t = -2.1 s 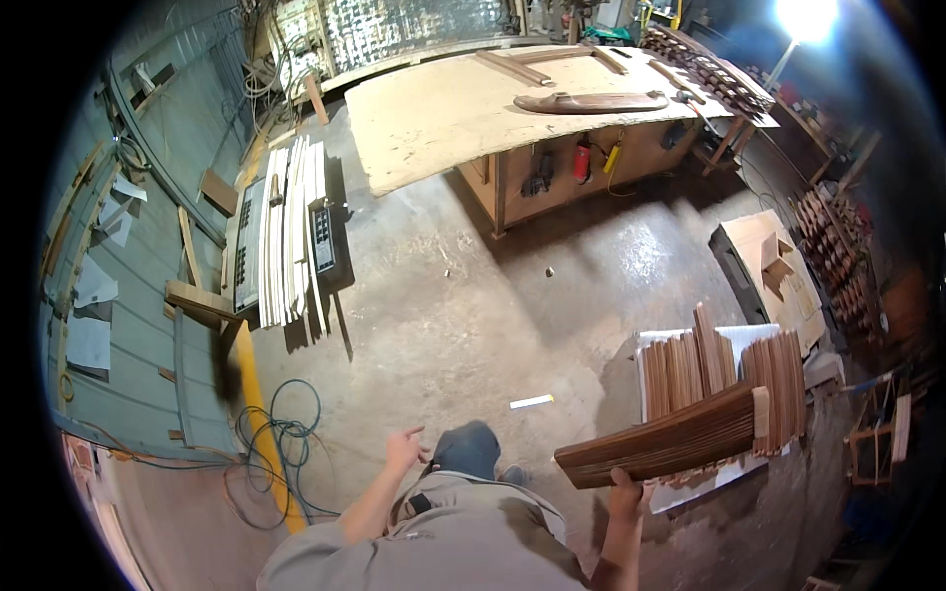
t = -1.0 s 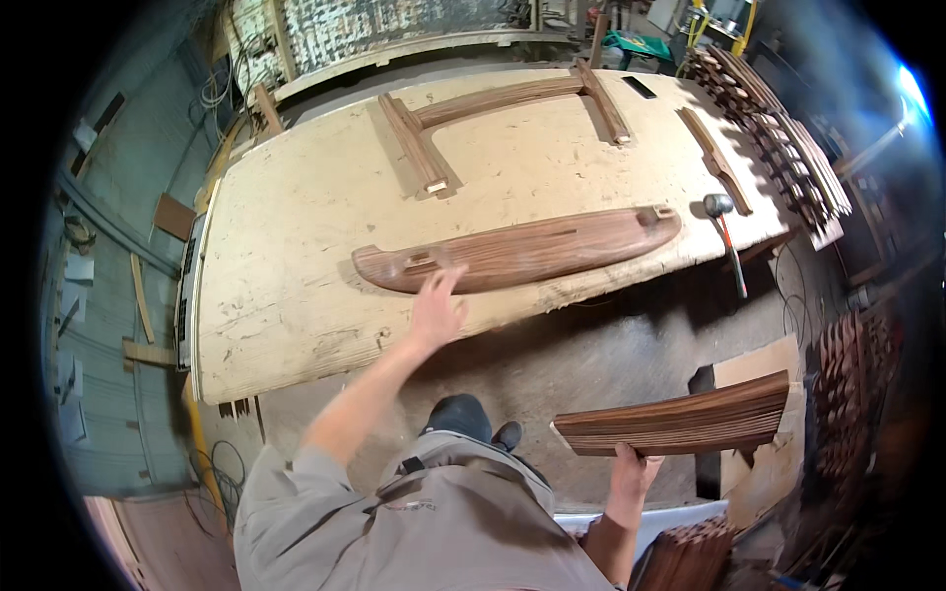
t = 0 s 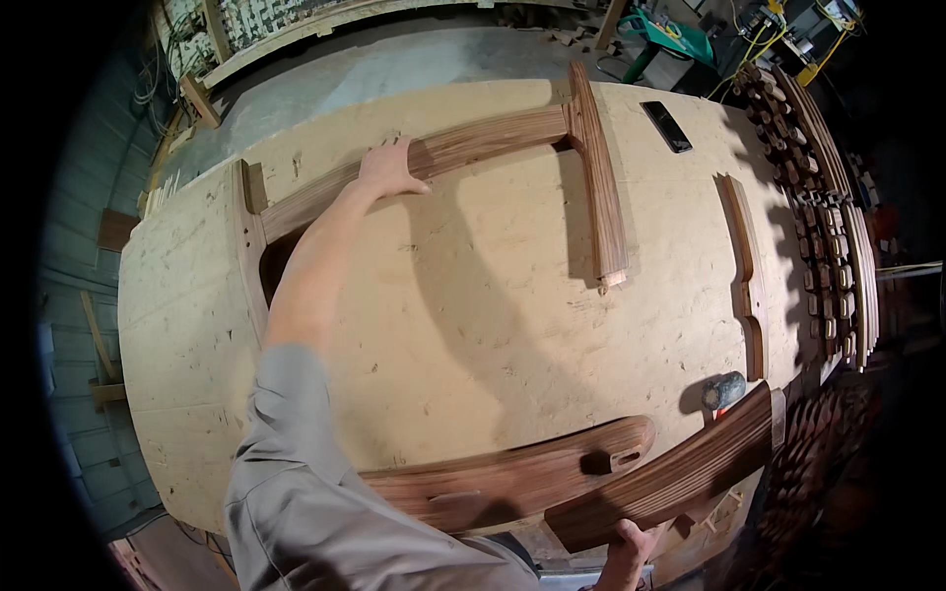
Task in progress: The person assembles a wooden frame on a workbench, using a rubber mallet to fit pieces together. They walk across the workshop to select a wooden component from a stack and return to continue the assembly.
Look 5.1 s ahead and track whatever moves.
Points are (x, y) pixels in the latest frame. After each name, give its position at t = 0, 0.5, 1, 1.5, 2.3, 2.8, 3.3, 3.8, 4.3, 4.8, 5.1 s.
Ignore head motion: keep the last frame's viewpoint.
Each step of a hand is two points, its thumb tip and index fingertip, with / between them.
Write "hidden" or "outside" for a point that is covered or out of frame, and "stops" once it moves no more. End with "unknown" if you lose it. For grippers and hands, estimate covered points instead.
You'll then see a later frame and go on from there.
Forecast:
wide tapered wooden slat: (676, 477) (713, 447) (736, 483) (672, 167) (445, 161) (438, 148) (463, 130) (365, 176) (373, 178) (413, 213) (341, 180)
H-shaped wooden frame: (436, 152) (440, 211) (477, 355) (454, 370) (443, 370) (405, 372) (442, 369) (456, 393) (441, 389) (437, 400) (459, 376)
left hand: (426, 189)/(410, 138) (422, 245)/(428, 197) (446, 358)/(459, 319) (436, 365)/(443, 327) (436, 361)/(430, 319) (467, 327)/(460, 292) (473, 315)/(471, 275) (456, 335)/(446, 276) (457, 331)/(454, 291) (467, 350)/(461, 310) (443, 345)/(431, 304)
right hand: (623, 523)/(657, 488) (650, 510)/(676, 459) (663, 529)/(708, 486) (612, 324)/(641, 228) (499, 289)/(519, 191) (510, 276)/(510, 211) (506, 258)/(524, 225) (637, 226)/(531, 215) (560, 286)/(515, 237) (442, 327)/(473, 237) (391, 299)/(430, 215)

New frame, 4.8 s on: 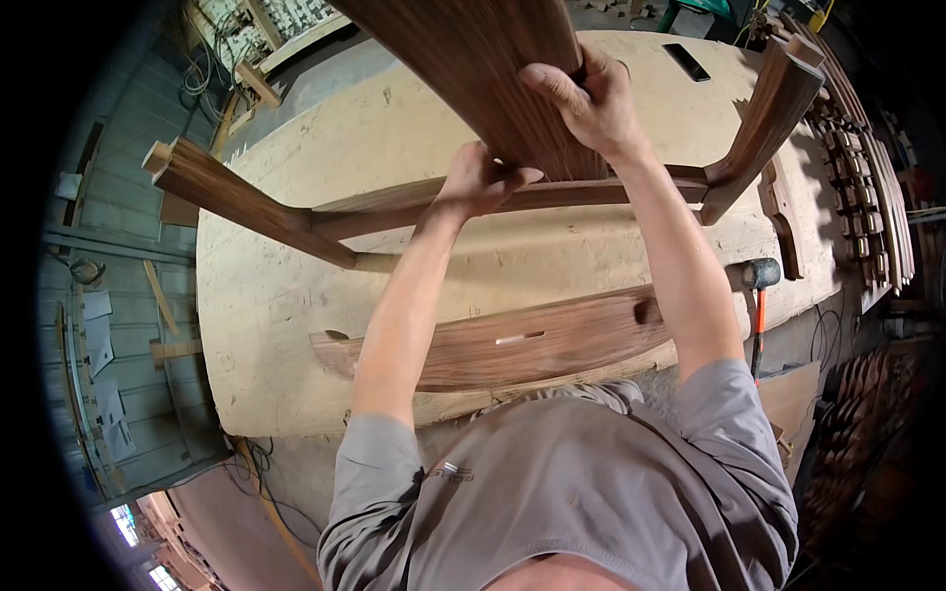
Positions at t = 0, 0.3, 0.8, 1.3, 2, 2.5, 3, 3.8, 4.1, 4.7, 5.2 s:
wide tapered wooden slat: (495, 66) (458, 52) (429, 307) (584, 400) (539, 420) (403, 292) (449, 69) (403, 86) (427, 76) (512, 92) (555, 347)
H-shaped wooden frame: (510, 197) (522, 189) (517, 243) (526, 280) (534, 277) (539, 224) (520, 175) (534, 184) (517, 184) (527, 197) (468, 231)
left hand: (530, 176)/(525, 155) (512, 181)/(502, 158) (472, 248)/(484, 230) (500, 288)/(516, 261) (481, 286)/(502, 261) (465, 231)/(479, 211) (461, 208)/(444, 167) (486, 215)/(454, 166) (488, 208)/(459, 168) (240, 308)/(263, 290) (255, 325)/(277, 291)
right hand: (517, 74)/(527, 58) (493, 68)/(507, 53) (761, 252)/(747, 240) (758, 245)/(754, 233) (734, 263)/(742, 243) (782, 198)/(755, 176) (727, 143)/(703, 140) (738, 147)/(699, 139) (730, 158)/(712, 149) (740, 194)/(723, 183) (739, 200)/(721, 207)

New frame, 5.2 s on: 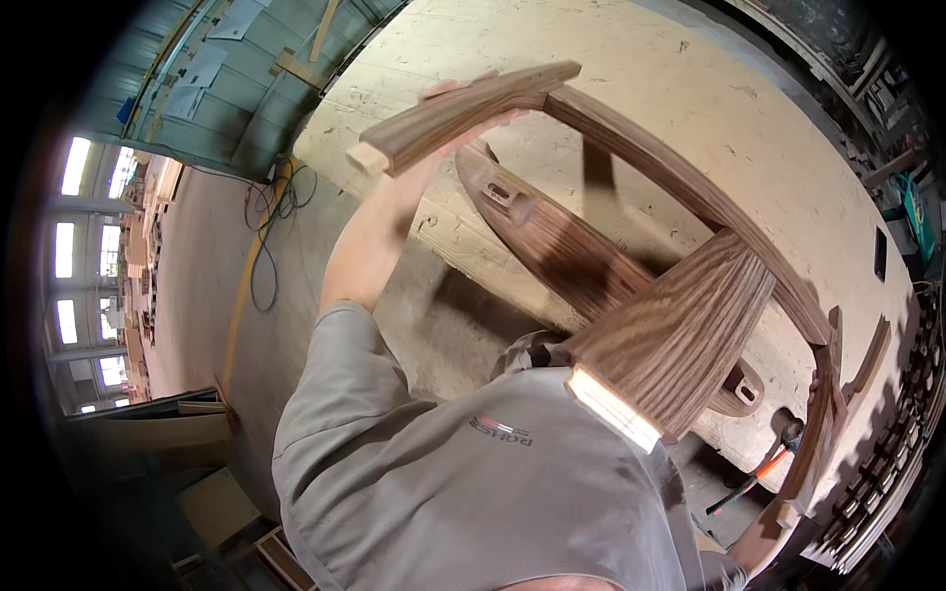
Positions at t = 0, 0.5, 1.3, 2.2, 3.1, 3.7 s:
wide tapered wooden slat: (680, 337) (685, 324) (692, 317) (703, 238) (718, 216) (718, 216)
H-shaped wooden frame: (709, 199) (719, 191) (722, 177) (754, 167) (754, 151) (754, 151)
curved wooden rail with mortises: (599, 276) (599, 276) (599, 276) (599, 276) (620, 315) (699, 63)
left hand: (460, 81)/(503, 80) (486, 101)/(512, 96) (513, 105)/(529, 88) (572, 97)/(566, 77) (641, 333)/(657, 299) outside
right hand: (837, 379)/(822, 370) (839, 368)/(827, 363) (841, 360)/(830, 351) (821, 299)/(824, 296) (728, 407)/(752, 397) (809, 358)/(826, 328)

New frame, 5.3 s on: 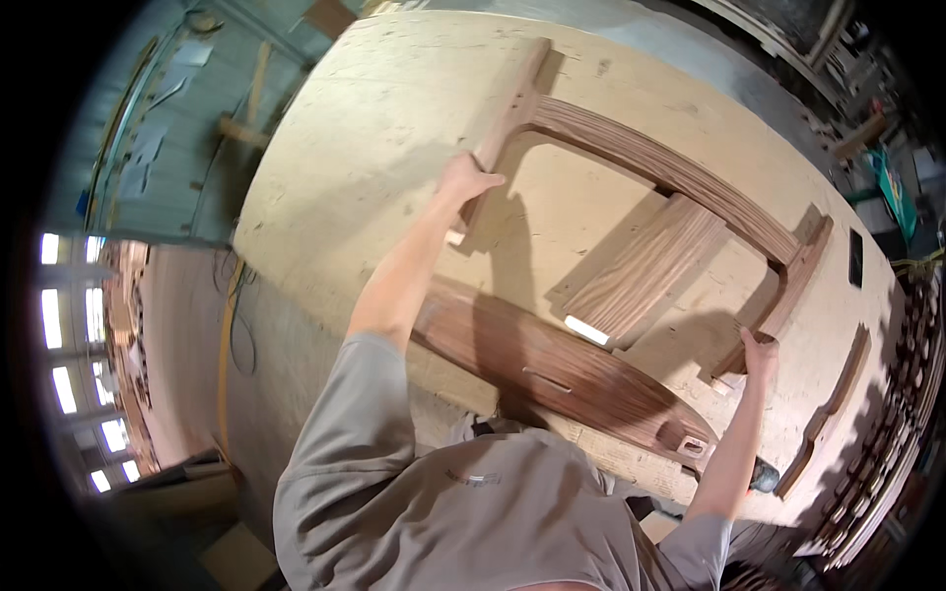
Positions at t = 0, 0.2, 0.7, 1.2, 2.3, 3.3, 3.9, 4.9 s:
wide tapered wooden slat: (647, 269) (648, 269) (662, 262) (649, 361) (652, 359) (639, 371) (580, 396) (602, 442)
H-shaped wooden frame: (673, 170) (678, 172) (721, 150) (704, 283) (802, 339) (793, 370) (312, 266) (530, 316)
left hand: (498, 178)/(474, 169) (488, 176)/(478, 172) (434, 158)/(420, 138) (366, 226)/(337, 189) (406, 272)/(385, 243) (403, 270)/(395, 252) (407, 286)/(367, 265) (619, 456)/(664, 388)
right hand: (747, 330)/(774, 337) (746, 338)/(751, 344) (775, 346)/(792, 352) (770, 420)/(794, 413) (764, 418)/(787, 415) (774, 424)/(794, 421) (763, 428)/(786, 420) (740, 429)/(767, 422)

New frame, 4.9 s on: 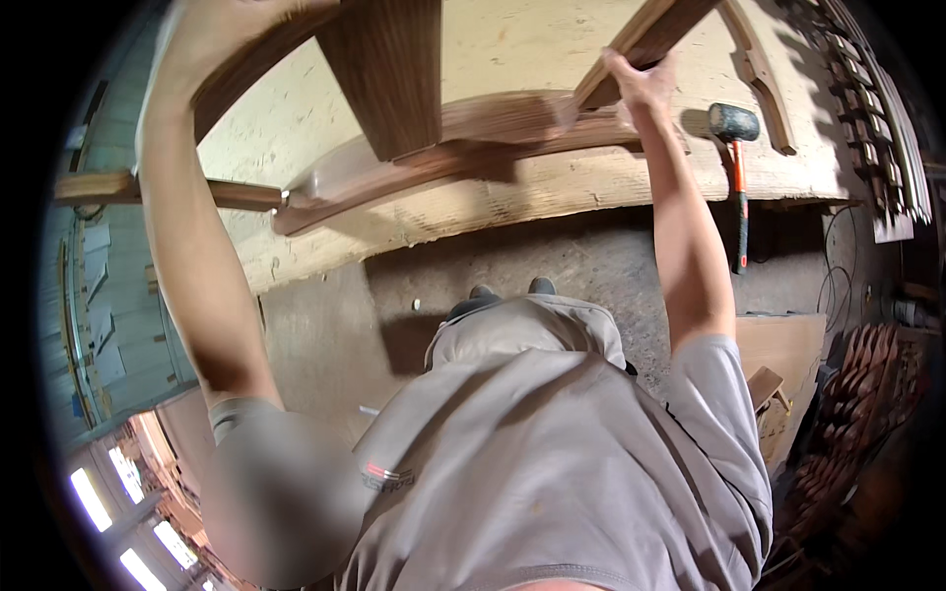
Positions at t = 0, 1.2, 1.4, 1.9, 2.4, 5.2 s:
wide tapered wooden slat: (392, 74) (404, 65) (392, 68) (371, 76) (386, 80) (422, 59)
H-shaped wooden frame: (273, 44) outside outside outside outside outside
rubber mallet with orange handle: (738, 170) (582, 163) (594, 207) hidden hidden (378, 225)
left hand: outside (345, 11)/outside (341, 18)/outside (346, 23)/outside (369, 7)/outside (237, 79)/(214, 53)
right hand: (610, 52)/(640, 40) (572, 197)/(582, 192) (588, 244)/(592, 235) unknown

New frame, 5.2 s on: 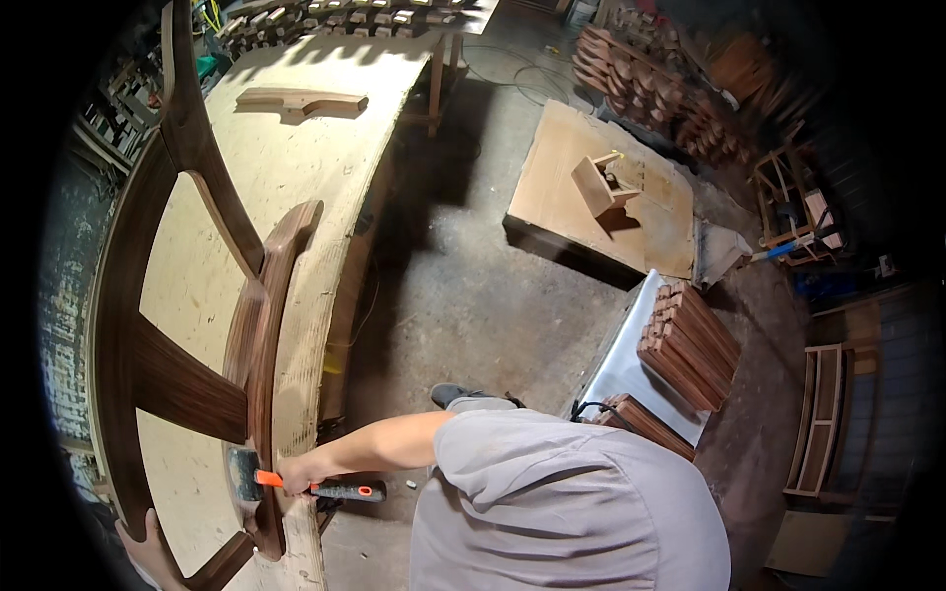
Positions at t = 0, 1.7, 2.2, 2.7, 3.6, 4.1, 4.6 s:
wide tapered wooden slat: (185, 384) (192, 474) (190, 485) (197, 379) (183, 455) (190, 538) (202, 569)
H-shaped wooden frame: (114, 347) (127, 413) (148, 498) (140, 464) (125, 440) (129, 518) (147, 557)
rubber mallet with orange handle: (288, 480) hidden (188, 351) (288, 512) (266, 474) hidden hidden
left hand: (144, 512)/(119, 514) (164, 525)/(134, 526) unknown

